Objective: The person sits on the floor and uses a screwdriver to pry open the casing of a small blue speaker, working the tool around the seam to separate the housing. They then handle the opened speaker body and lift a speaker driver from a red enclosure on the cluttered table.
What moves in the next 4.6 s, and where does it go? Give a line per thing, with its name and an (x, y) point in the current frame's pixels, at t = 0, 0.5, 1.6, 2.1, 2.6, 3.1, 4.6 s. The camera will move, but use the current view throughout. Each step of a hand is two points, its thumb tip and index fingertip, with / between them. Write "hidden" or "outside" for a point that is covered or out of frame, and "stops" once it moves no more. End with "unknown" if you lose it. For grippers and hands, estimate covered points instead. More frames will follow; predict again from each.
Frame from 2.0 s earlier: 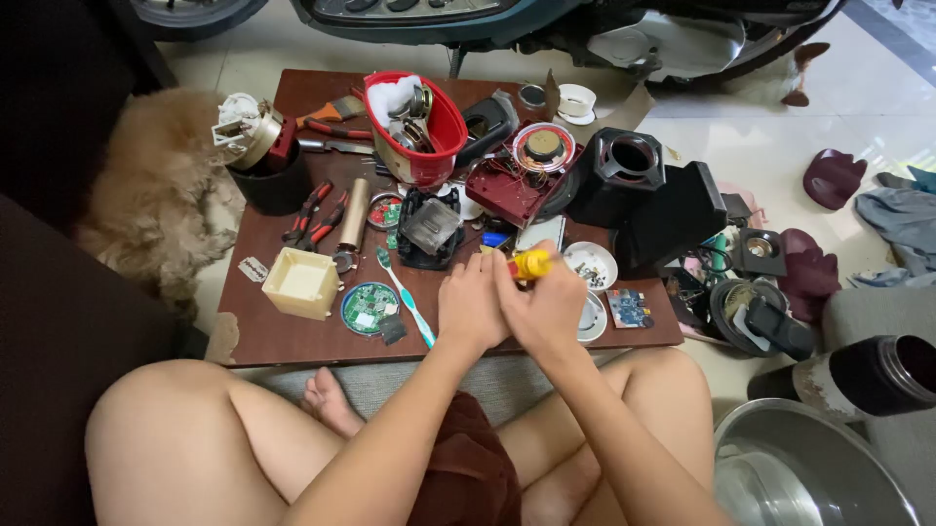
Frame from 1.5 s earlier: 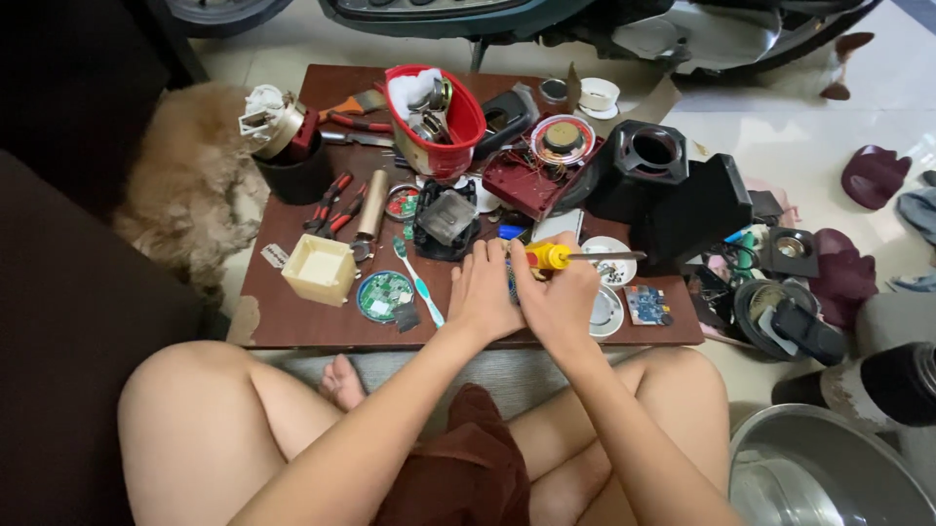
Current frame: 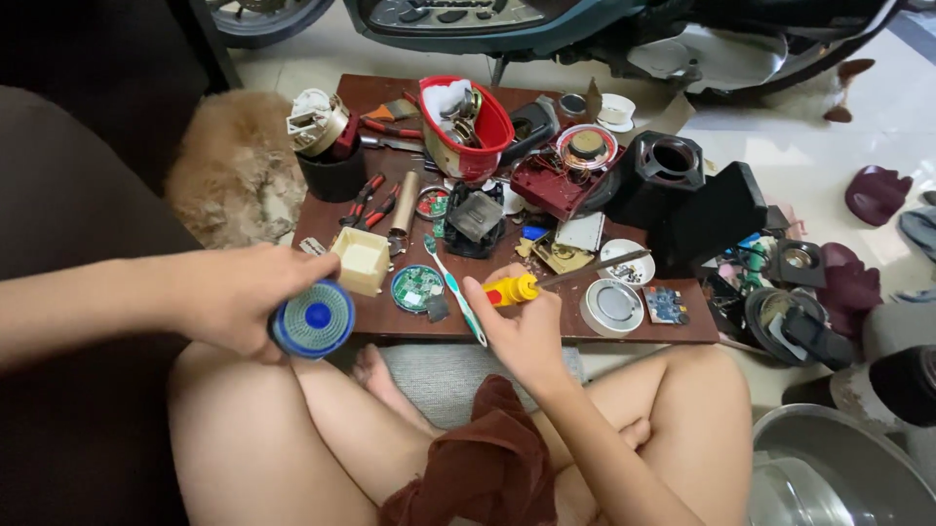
yellow-handled screwdriver: (524, 288) (545, 260) (473, 281) (475, 284) (478, 291) (469, 303) (536, 243)
small blue cylindrical speaker: (314, 319) (424, 307) (416, 308) (418, 310) (421, 320) (417, 322) (500, 263)
left hand: (293, 365)/(336, 289) (424, 355)/(413, 276) (437, 356)/(424, 286) (441, 355)/(429, 288) (443, 367)/(437, 294) (439, 364)/(437, 295) (516, 271)/(501, 239)
right hand: (471, 285)/(488, 294) (466, 255)/(479, 273) (415, 274)/(434, 286) (419, 277)/(439, 290) (422, 283)/(441, 299) (417, 298)/(436, 313) (499, 235)/(513, 240)

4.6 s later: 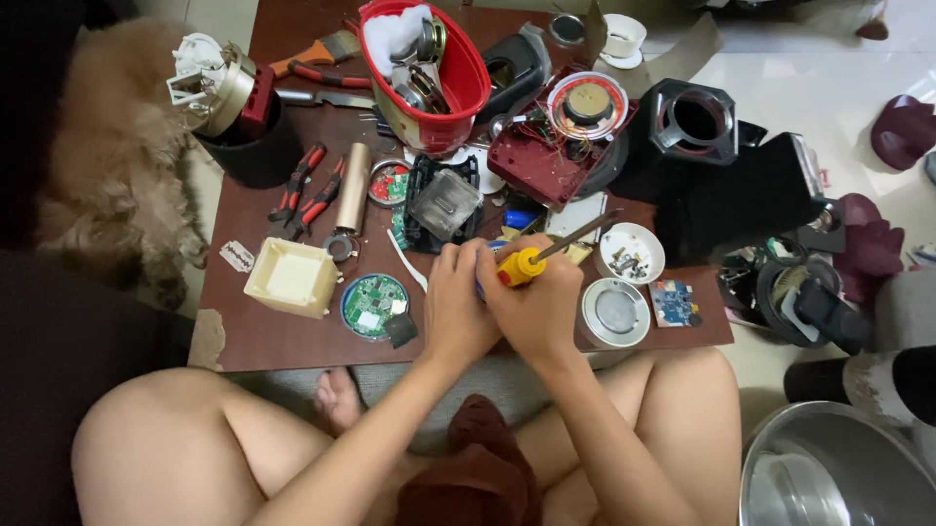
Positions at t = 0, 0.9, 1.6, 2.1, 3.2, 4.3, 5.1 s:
yellow-handled screwdriver: (531, 262) (531, 243) (527, 244) (520, 234) (556, 426) (612, 442) (570, 461)
small blue cylindrical speaker: (484, 282) (484, 288) (484, 289) hidden (491, 456) (524, 479) (234, 516)
left hand: (505, 284)/(485, 245) (514, 291)/(485, 234) (512, 290)/(486, 236) (510, 279)/(485, 232) (532, 429)/(493, 385) outside/(515, 436) outside/(278, 469)
right hand: (482, 252)/(500, 258) (485, 237)/(503, 246) (486, 241)/(504, 249) (486, 237)/(512, 245) (482, 435)/(519, 434) (534, 444)/(563, 434) (494, 456)/(522, 448)

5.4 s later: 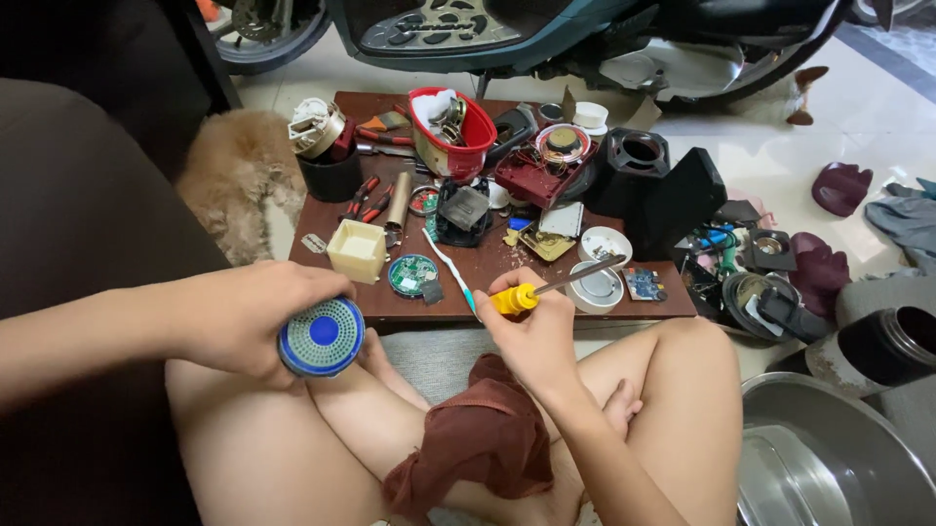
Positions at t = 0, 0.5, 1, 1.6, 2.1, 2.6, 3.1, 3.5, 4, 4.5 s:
yellow-handled screwdriver: (524, 297) (528, 295) (533, 283) (474, 279) (484, 288) (522, 274) (509, 271) (469, 293) (522, 277) (506, 272)
small blue cylindrical speaker: (320, 336) (286, 353) (335, 326) (398, 322) (373, 336) (350, 313) (384, 302) (397, 321) (314, 303) (362, 287)
left hand: (301, 394)/(348, 319) (266, 411)/(321, 339) (307, 376)/(359, 307) (394, 369)/(405, 298) (359, 380)/(397, 312) (320, 356)/(380, 300) (370, 347)/(396, 287) (389, 366)/(408, 307) (294, 359)/(344, 290) (353, 335)/(380, 268)
right hand: (477, 296)/(495, 297) (479, 292)/(497, 292) (476, 280)/(491, 283) (415, 288)/(428, 286) (422, 293)/(436, 292) (467, 271)/(478, 274) (451, 267)/(459, 272) (410, 298)/(423, 298) (468, 274)/(476, 279) (445, 268)/(453, 271)

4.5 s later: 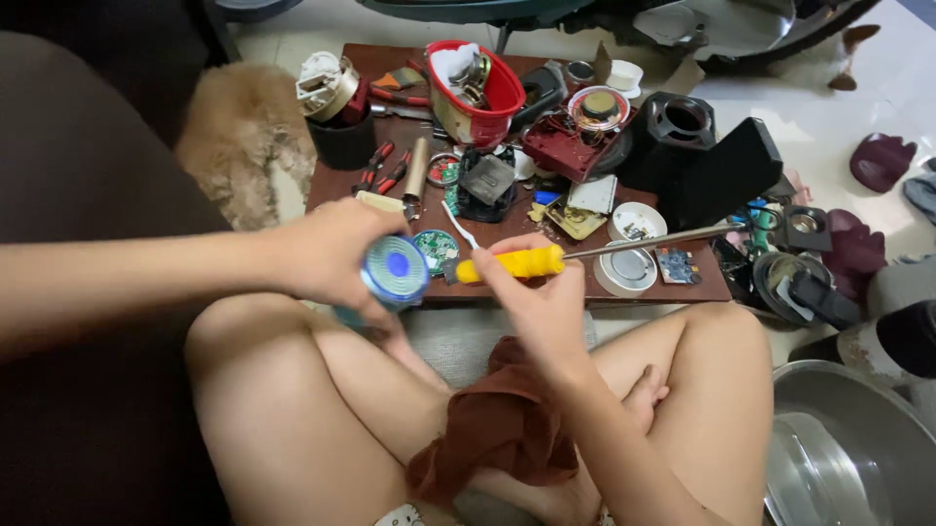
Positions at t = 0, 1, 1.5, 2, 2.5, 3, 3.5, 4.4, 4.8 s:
yellow-handled screwdriver: (547, 260) (542, 271) (501, 277) (524, 273) (508, 278) (487, 277) (493, 282) (495, 286) (499, 274)
small blue cylindrical speaker: (389, 275) (391, 296) (408, 311) (370, 305) (405, 305) (406, 313) (395, 308) (373, 300) (399, 288)
left hand: (382, 328)/(407, 254) (374, 351)/(413, 280) (393, 356)/(418, 288) (363, 368)/(398, 285) (392, 352)/(410, 286) (394, 359)/(414, 293) (375, 352)/(402, 285) (360, 352)/(388, 278) (389, 342)/(406, 268)
right hand: (481, 255)/(488, 258) (477, 268)/(489, 269) (439, 285)/(451, 281) (458, 275)/(469, 275) (438, 285)/(449, 281) (419, 285)/(432, 282) (424, 288)/(435, 285) (422, 291)/(433, 288) (429, 278)/(439, 278)

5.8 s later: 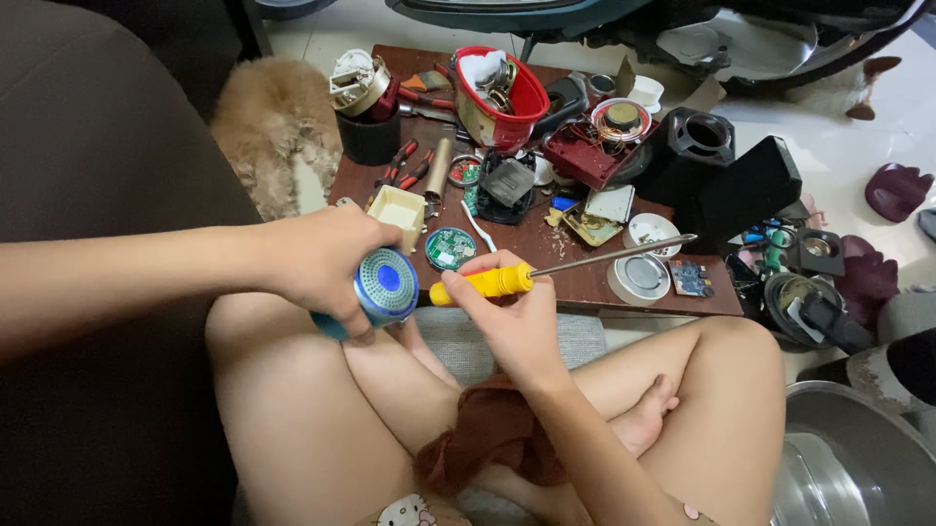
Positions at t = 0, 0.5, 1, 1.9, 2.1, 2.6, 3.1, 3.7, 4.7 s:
yellow-handled screwdriver: (516, 278) (531, 272) (541, 275) (534, 278) (530, 280) (547, 274) (543, 280) (535, 270) (497, 259)
small blue cylindrical speaker: (379, 288) (381, 282) (352, 305) (373, 295) (371, 295) (351, 308) (361, 300) (406, 304) (416, 307)
left hand: (366, 343)/(395, 267) (367, 335)/(397, 259) (335, 361)/(369, 285) (351, 338)/(373, 275) (349, 340)/(374, 274) (338, 375)/(375, 288) (350, 359)/(381, 277) (394, 353)/(416, 281) (423, 353)/(424, 289)
right hand: (449, 277)/(459, 276) (460, 269)/(466, 273) (471, 270)/(477, 272) (462, 276)/(469, 280) (459, 277)/(465, 281) (476, 271)/(482, 272) (470, 276)/(476, 280) (468, 261)/(470, 274) (431, 282)/(437, 275)

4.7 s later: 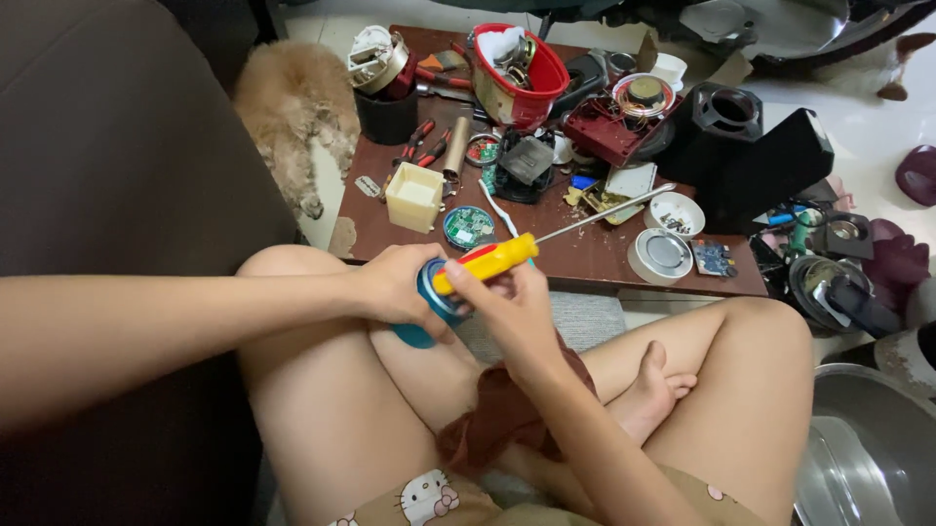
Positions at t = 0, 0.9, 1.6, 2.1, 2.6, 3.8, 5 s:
right hand: (455, 270)/(460, 264) (459, 270)/(473, 254) (471, 260)/(481, 254) (466, 268)/(477, 258) (463, 269)/(477, 257) (466, 263)/(483, 250) (467, 263)/(486, 246)

